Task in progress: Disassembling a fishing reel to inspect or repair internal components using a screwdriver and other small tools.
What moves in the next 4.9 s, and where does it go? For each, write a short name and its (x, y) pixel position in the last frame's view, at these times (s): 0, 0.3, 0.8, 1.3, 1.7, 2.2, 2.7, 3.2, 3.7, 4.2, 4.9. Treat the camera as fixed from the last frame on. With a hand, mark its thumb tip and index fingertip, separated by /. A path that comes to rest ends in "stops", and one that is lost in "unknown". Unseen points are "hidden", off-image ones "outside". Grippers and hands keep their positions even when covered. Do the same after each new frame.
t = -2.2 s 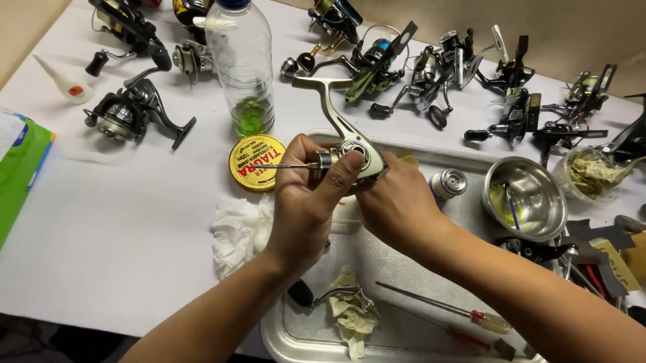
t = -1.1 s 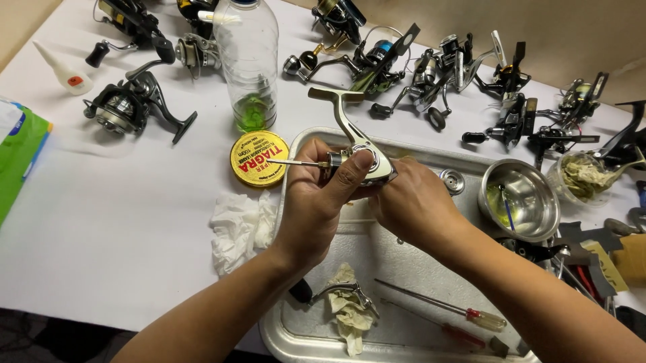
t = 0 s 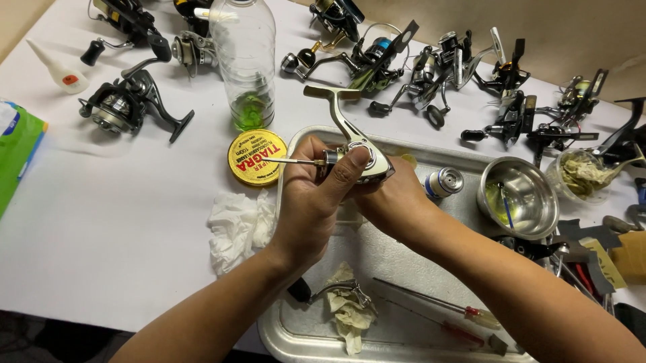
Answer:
silver fishing reel body: (360, 155) (359, 154) (360, 155) (362, 156) (361, 155) (362, 155) (360, 153) (355, 151) (357, 152) (358, 154) (401, 204)
left hand: (361, 156)/(342, 163) (359, 154)/(349, 153) (359, 156)/(344, 158) (361, 155)/(342, 163) (361, 154)/(348, 155) (360, 156)/(347, 158) (359, 154)/(336, 164) (356, 151)/(344, 149) (357, 153)/(335, 163) (356, 151)/(336, 162) (404, 192)/(397, 195)
right hand: (341, 172)/(356, 186) (371, 175)/(367, 176) (354, 173)/(361, 177) (342, 187)/(357, 185) (375, 175)/(377, 179) (365, 183)/(366, 185) (357, 175)/(363, 183) (386, 174)/(392, 178) (364, 185)/(371, 177) (352, 181)/(359, 180) (453, 254)/(457, 254)

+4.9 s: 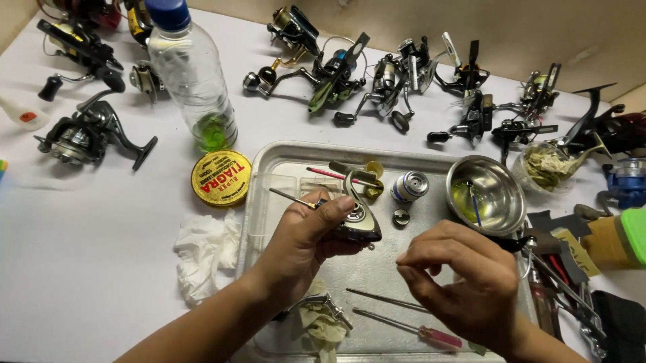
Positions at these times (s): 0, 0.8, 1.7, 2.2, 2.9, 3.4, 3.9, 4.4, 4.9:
silver fishing reel body: (352, 214) (367, 231) (368, 235) (368, 236) (367, 234) (369, 230) (365, 221) (357, 220) (354, 216)
long screwdriver with red and clear handle: (404, 304) (404, 304) (404, 304) (404, 304) (404, 304) (404, 304) (432, 302) (429, 298) (463, 310)
left hand: (352, 202)/(350, 206) (371, 229)/(345, 231) (372, 234)/(345, 236) (373, 238)/(345, 234) (371, 234)/(344, 235) (368, 233)/(344, 230) (357, 220)/(338, 226) (354, 221)/(331, 223) (353, 218)/(327, 222)
right hand: (399, 261)/(402, 261) (394, 257)/(398, 258) (394, 260)/(400, 255) (396, 259)/(398, 253) (394, 259)/(397, 250) (436, 239)/(432, 231) (455, 322)/(457, 314) (452, 309)/(458, 303) (493, 342)/(496, 335)

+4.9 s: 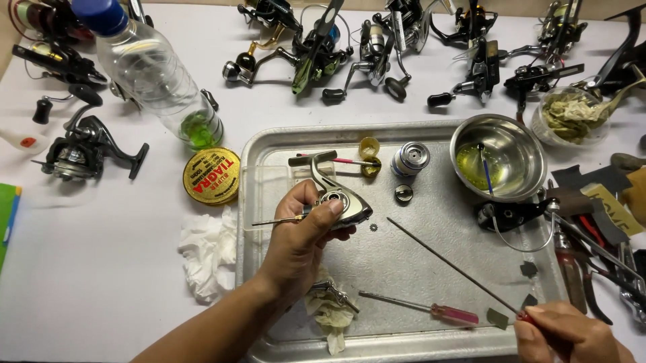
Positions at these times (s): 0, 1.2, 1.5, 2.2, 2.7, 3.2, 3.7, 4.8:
silver fishing reel body: (340, 203) (340, 204) (338, 205) (338, 220) (339, 228) stops
long screwdriver with red and clear handle: (479, 285) (460, 284) (462, 279) (447, 279) (446, 285) (445, 286) (444, 286) (437, 284)
left hand: (337, 205)/(313, 212) (341, 210)/(311, 213) (347, 218)/(311, 221) (346, 237)/(311, 228) (348, 243)/(313, 234) (351, 245)/(323, 233) (351, 244)/(316, 237) (352, 246)/(318, 235)
right hand: (515, 317)/(519, 309) (499, 321)/(507, 307) (490, 302)/(509, 289) (475, 300)/(473, 304) (486, 292)/(465, 318) (474, 303)/(471, 301) (477, 300)/(467, 314) (473, 310)/(457, 298)

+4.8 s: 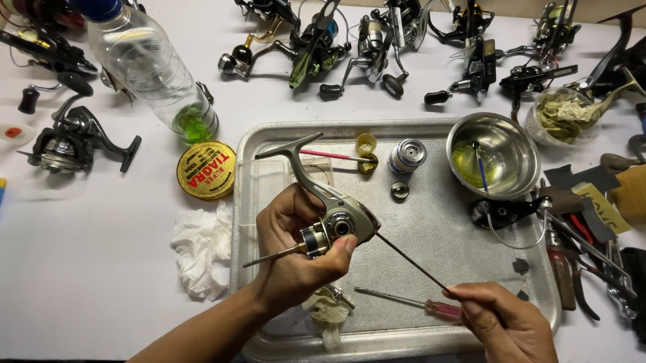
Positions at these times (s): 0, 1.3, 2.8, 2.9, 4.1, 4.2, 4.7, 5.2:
silver fishing reel body: (341, 220) (393, 267) (416, 234) (416, 236) (414, 238) (414, 237) (414, 240) (412, 242)
left hand: (351, 238)/(316, 227) (387, 293)/(370, 255) (341, 195)/(332, 182) (340, 203)/(330, 184) (313, 231)/(316, 240) (314, 221)/(319, 234) (241, 234)/(250, 236) (318, 290)/(319, 281)
right hand: (467, 304)/(451, 292) (460, 255)/(439, 209) (476, 212)/(461, 221) (476, 212)/(462, 222) (478, 223)/(466, 229) (479, 223)/(464, 229) (481, 226)/(466, 232) (479, 229)/(465, 233)

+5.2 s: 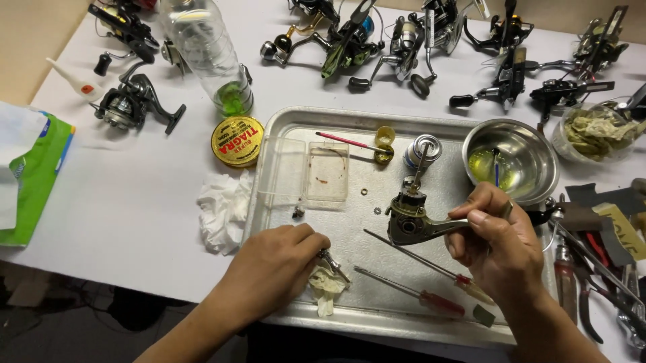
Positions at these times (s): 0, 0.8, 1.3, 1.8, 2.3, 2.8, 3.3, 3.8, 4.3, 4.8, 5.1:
silver fishing reel body: (409, 223) (402, 216) (403, 217) (404, 219) (395, 224) (342, 222) (250, 218) (264, 226) (336, 240) (368, 216) (386, 197)
reel crank handle with black knob: (324, 256) (356, 241) (374, 236) (371, 234) (364, 243) (319, 244) (313, 242) (307, 239) (301, 236) (337, 214) (355, 193)
chrome handle screw cap: (298, 213) (298, 213) (298, 213) (298, 213) (298, 213) (298, 213) (298, 213) (304, 210) (379, 239) (392, 224) (409, 205)
left hand: (317, 257)/(319, 250) (358, 250)/(355, 234) (365, 250)/(369, 237) (367, 249)/(365, 233) (375, 253)/(369, 234) (357, 230)/(354, 220) (247, 213)/(261, 192) (258, 226)/(283, 212) (343, 239)/(359, 225) (381, 220)/(388, 216) (399, 201)/(401, 196)
right hand: (473, 217)/(459, 220) (460, 225)/(439, 224) (458, 229)/(438, 228) (442, 245)/(428, 242) (427, 271)/(416, 256) (336, 307)/(345, 269) (306, 206)/(297, 202) (301, 214)/(312, 206) (372, 245)/(380, 232) (389, 235)/(395, 217) (408, 210)/(413, 197)

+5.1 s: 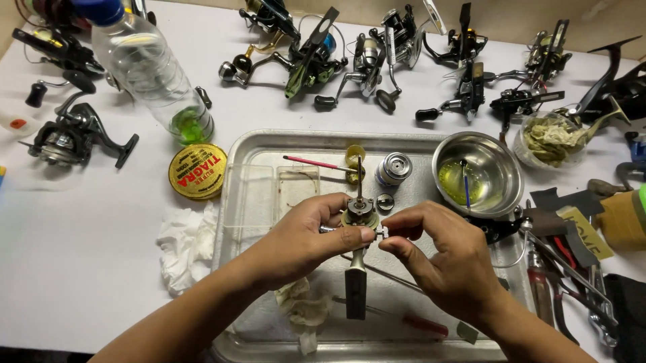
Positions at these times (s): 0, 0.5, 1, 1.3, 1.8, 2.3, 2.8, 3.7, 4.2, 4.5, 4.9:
silver fishing reel body: (359, 230) (353, 243) (354, 255) (356, 258) (354, 254) (354, 253) stops
reel crank handle with black knob: (326, 230) (323, 244) (325, 254) (326, 256) (327, 252) stops
chrome handle screw cap: (384, 233) (377, 248) (378, 262) (378, 264) (377, 261) (376, 259) (374, 259) stops
left hand: (373, 235)/(375, 227) (366, 250)/(363, 246) (367, 262)/(360, 257) (367, 264)/(359, 261) (366, 261)/(356, 258) (365, 260)/(358, 257) (365, 257)/(359, 254) (365, 257)/(359, 254) (363, 256)/(354, 255) (364, 258)/(356, 255) (364, 255)/(361, 252)
right hand: (383, 242)/(387, 226) (376, 257)/(380, 241) (378, 271)/(379, 253) (383, 271)/(380, 250) (375, 268)/(380, 257) (374, 268)/(380, 247) (373, 262)/(377, 252) (377, 263)/(381, 251) (369, 262)/(377, 250) (373, 262)/(380, 256) (372, 263)/(376, 250)

